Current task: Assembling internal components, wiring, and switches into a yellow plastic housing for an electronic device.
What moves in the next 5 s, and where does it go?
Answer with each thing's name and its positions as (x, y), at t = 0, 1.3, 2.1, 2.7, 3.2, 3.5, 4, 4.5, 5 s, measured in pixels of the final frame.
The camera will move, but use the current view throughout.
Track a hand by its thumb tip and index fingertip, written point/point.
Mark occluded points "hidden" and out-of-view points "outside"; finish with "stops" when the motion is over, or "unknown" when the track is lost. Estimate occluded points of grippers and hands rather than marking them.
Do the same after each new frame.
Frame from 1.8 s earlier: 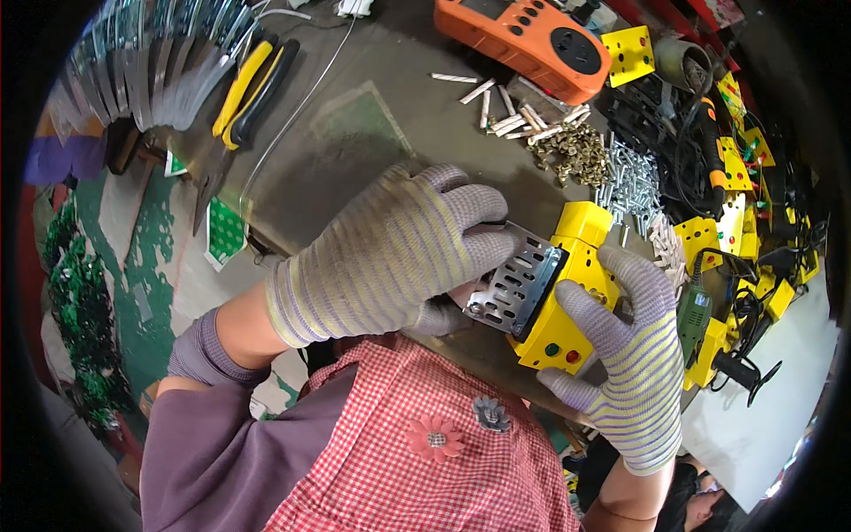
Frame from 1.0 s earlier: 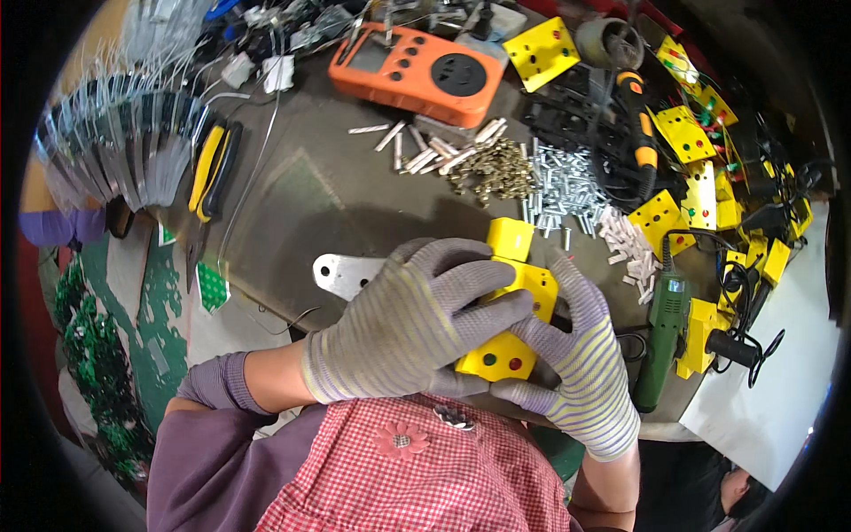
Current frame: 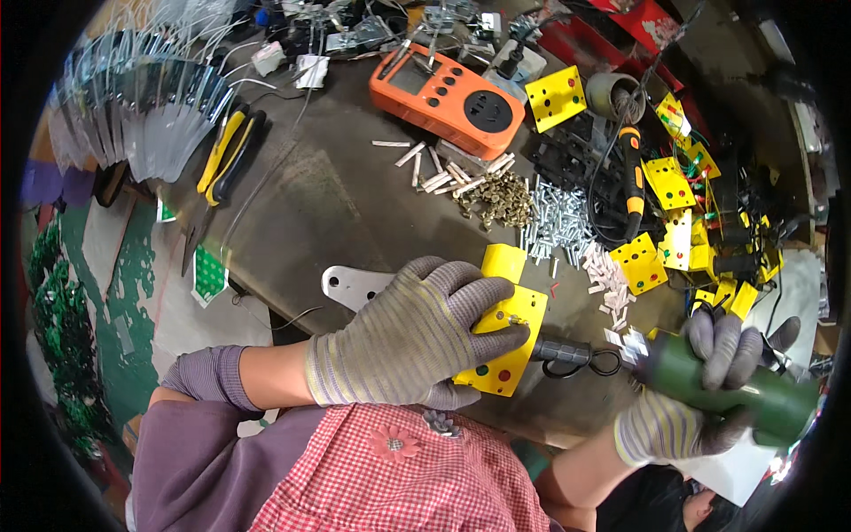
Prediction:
yellow pipe welder with metal heating plate and cord: (503, 340) (501, 350) (514, 344) (521, 331) (527, 328) (529, 326) (528, 328) (507, 336) (507, 336)
green electric screwdriver: (718, 386) (689, 378) (693, 370) (683, 377) (690, 352) (696, 344) (649, 258) (669, 352) (671, 416)
small brass screw: hidden (527, 299) (558, 302) (531, 290) (523, 286) (523, 287) hidden hidden hidden
left hand: (471, 390)/(518, 337) (509, 318)/(518, 284) (490, 398)/(524, 335) (498, 396)/(531, 335) (503, 389)/(529, 334) (504, 388)/(527, 334) (500, 397)/(528, 338) (472, 283)/(471, 239) (485, 342)/(486, 310)
right hand: (752, 417)/(752, 353) (788, 408)/(804, 328) (724, 484)/(778, 312) (675, 508)/(732, 321) (682, 473)/(719, 283) (722, 450)/(726, 231) (710, 379)/(661, 136) (731, 509)/(792, 253) unknown

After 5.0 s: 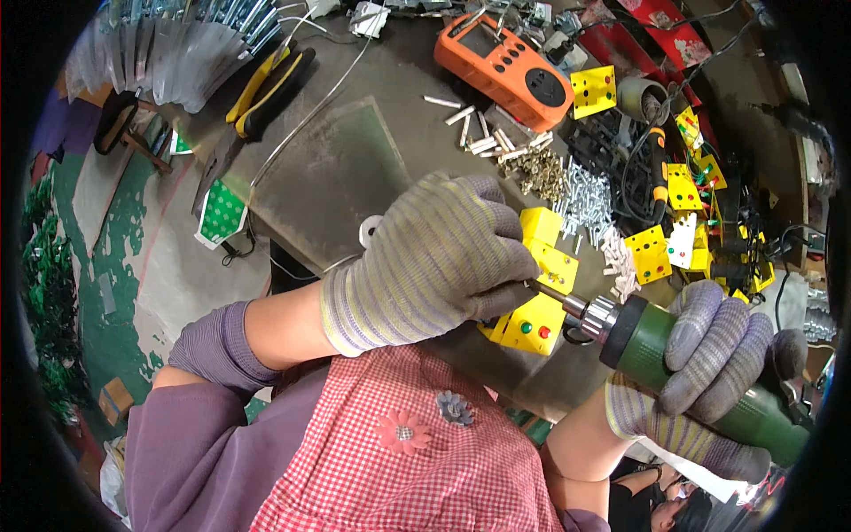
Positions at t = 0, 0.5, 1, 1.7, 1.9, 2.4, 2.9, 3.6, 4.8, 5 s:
yellow pipe welder with metal heating plate and cord: (532, 303) (532, 303) (546, 304) (549, 286) (553, 284) (553, 283) (556, 280) (549, 281) (529, 298) (529, 298)
green electric screwdriver: (691, 372) (669, 430) (669, 461) (645, 431) (653, 430) (650, 420) (653, 423) (631, 488) (696, 329) (695, 340)
small brass screw: (531, 282) (536, 330) (556, 367) (503, 338) (500, 336) (476, 335) hidden hidden hidden hidden
left hand: (520, 300)/(524, 268) (509, 337)/(514, 311) (492, 341)/(556, 334) (492, 338)/(539, 330) (495, 338)/(539, 328) (507, 338)/(541, 329) (508, 333)/(544, 321) (506, 327)/(539, 320) (484, 233)/(507, 186) (512, 254)/(542, 224)

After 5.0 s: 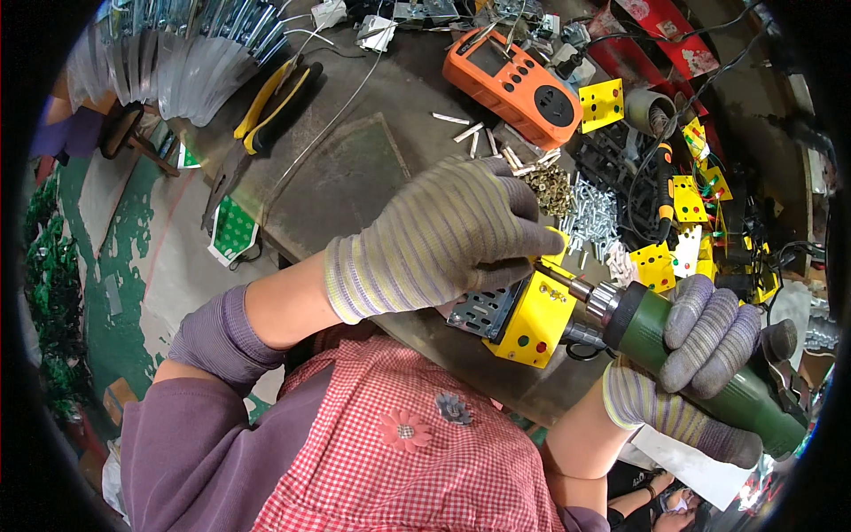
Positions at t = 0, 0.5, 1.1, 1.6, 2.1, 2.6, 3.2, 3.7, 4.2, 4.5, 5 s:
yellow pipe welder with metal heating plate and cord: (535, 317) (535, 317) (536, 314) (535, 314) (530, 307) (530, 307) (530, 307) (535, 308) (537, 310) (539, 312) (545, 339)
green electric screwdriver: (691, 362) (689, 365) (713, 329) (719, 329) (714, 364) (693, 406) (693, 423) (658, 443) (659, 457) (672, 469) (670, 497)
small brass screw: (535, 263) (540, 270) (554, 263) (554, 268) hidden hidden hidden hidden hidden hidden hidden
small brass screw: hidden hidden hidden hidden hidden (580, 301) (574, 327) (541, 366) (537, 374) hidden hidden
left hand: (518, 272)/(548, 243) (520, 280)/(530, 251) (476, 340)/(535, 298) (478, 337)/(536, 293) (480, 213)/(495, 198) (572, 296)/(570, 286) (558, 334)/(565, 295) (474, 336)/(555, 282) (477, 335)/(553, 282) (477, 333)/(546, 285) (475, 363)/(549, 308)
right hand: (703, 500)/(769, 319) (700, 485)/(754, 300) (742, 445)/(722, 263) (756, 442)/(747, 280) (752, 436)/(766, 355) (759, 424)/(713, 450) (745, 447)/(694, 468) (689, 500)/(714, 427) outside/(661, 430) outside/(666, 428) (694, 531)/(748, 386)

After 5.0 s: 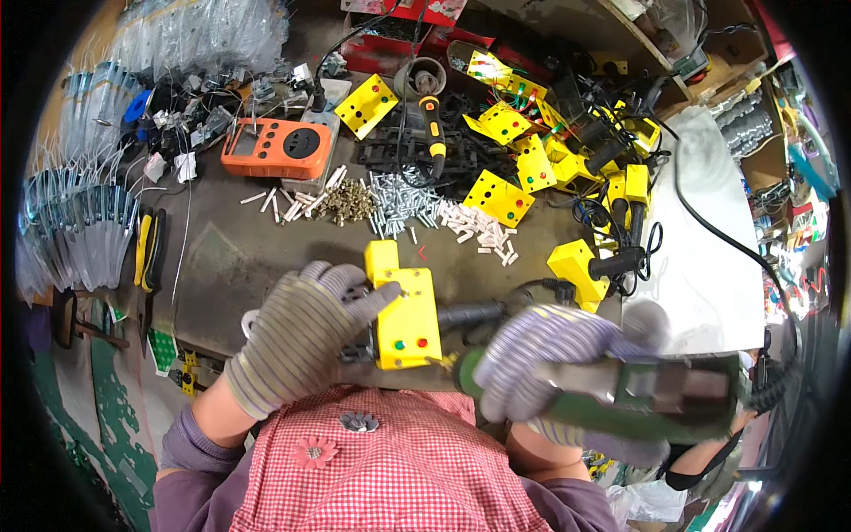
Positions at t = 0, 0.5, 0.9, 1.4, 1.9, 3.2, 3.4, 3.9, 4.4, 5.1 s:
yellow pipe welder with metal heating plate and cord: (406, 317) (449, 342) (362, 312) (334, 310) (334, 310) (313, 312) (364, 309) (355, 315) (353, 316) (329, 309)
green electric screwdriver: (605, 392) (629, 379) (681, 295) (616, 336) (617, 316) stops
yellow and black long-nose pliers: (149, 263) (149, 263) (149, 263) (143, 258) (223, 285) (222, 343) (286, 297) (217, 309) (271, 298) (145, 289)
left hand: (368, 367)/(389, 290) (411, 386)/(438, 316) (332, 354)/(351, 289) (153, 274)/(134, 266) (235, 342)/(210, 290) (304, 339)/(271, 280) (310, 347)/(285, 272) (307, 343)/(279, 279) (309, 344)/(283, 269) (164, 302)/(129, 271)
right hand: (683, 413)/(602, 224) (710, 398)/(627, 365) (685, 292)/(707, 274) (651, 310)/(662, 304) (257, 304)/(277, 183) (212, 326)/(160, 291) (289, 264)/(295, 225) (211, 307)/(170, 220) (270, 247)/(262, 186) (525, 57)/outside

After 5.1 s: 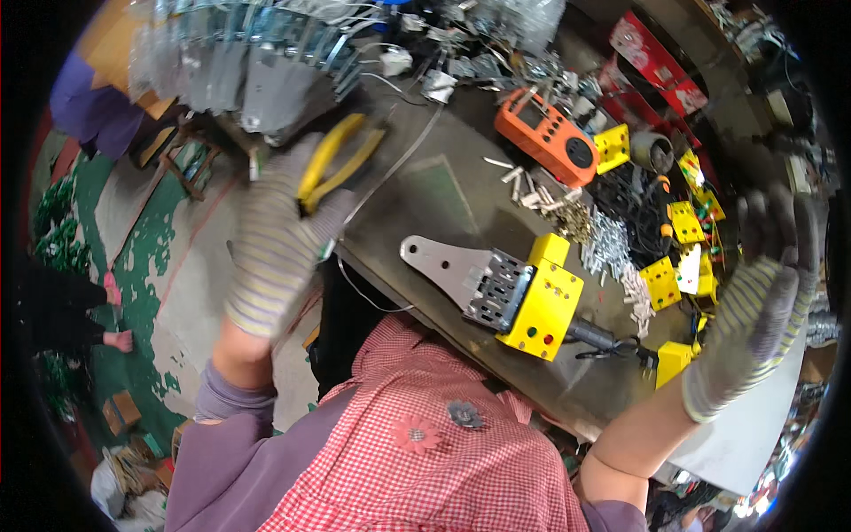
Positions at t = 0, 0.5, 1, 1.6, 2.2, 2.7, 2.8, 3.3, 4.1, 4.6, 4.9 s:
yellow pipe welder with metal heating plate and cord: (540, 307) (540, 307) (525, 307) (493, 233) stops
yellow and black long-nose pliers: (330, 170) (329, 135) stops
black round dial knob: hidden hidden hidden hidden hidden hidden hidden hidden (543, 322) (558, 323) (514, 207)
left hand: (344, 197)/(314, 139) (377, 209)/(369, 153) (461, 331)/(516, 247) (441, 277)/(459, 183) (592, 139)/(609, 116) (587, 158)/(594, 149) (605, 141)/(620, 130) (598, 159)/(614, 151) (568, 146)/(581, 137) (582, 146)/(601, 133) (579, 149)/(598, 138)
right hand: (792, 259)/(792, 189) (678, 352)/(683, 345) (687, 361)/(702, 346) (602, 139)/(597, 120) (599, 154)/(620, 122) (596, 150)/(592, 137) outside (382, 32)/(381, 27) (589, 324)/(590, 318) (558, 337)/(564, 311) (505, 211)/(517, 183)

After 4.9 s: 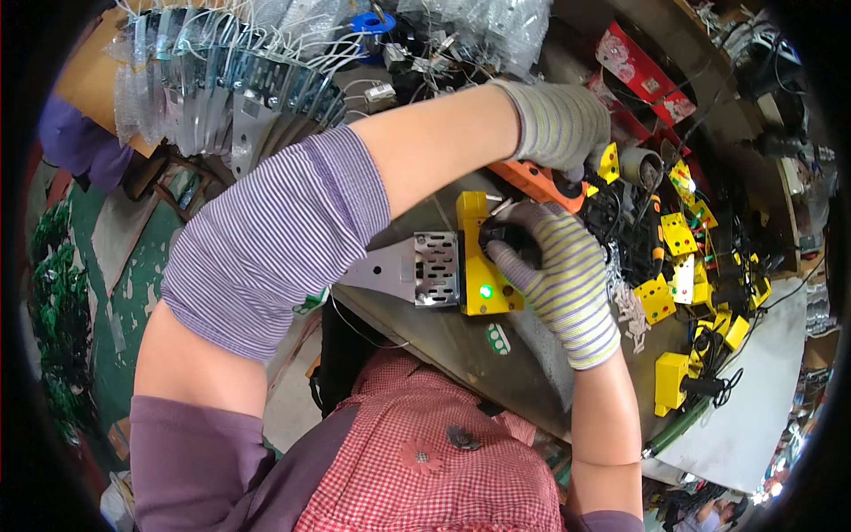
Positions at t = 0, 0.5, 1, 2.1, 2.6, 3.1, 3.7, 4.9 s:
green sticker sheet: (314, 301) (314, 301) (314, 301) (314, 301) (314, 301) (314, 301) (314, 301) (303, 275)
left hand: (568, 177)/(587, 164) (567, 182)/(585, 171) (560, 171)/(582, 171) (565, 178)/(581, 165) (557, 174)/(573, 159) (561, 168)/(581, 156) (313, 302)/(330, 299) (314, 312)/(307, 298)
right hand: (497, 248)/(508, 219) (483, 252)/(501, 229) (475, 248)/(491, 216) (486, 250)/(498, 219) (492, 242)/(500, 215) (494, 247)/(504, 205) (351, 298)/(342, 279) (315, 309)/(304, 290)

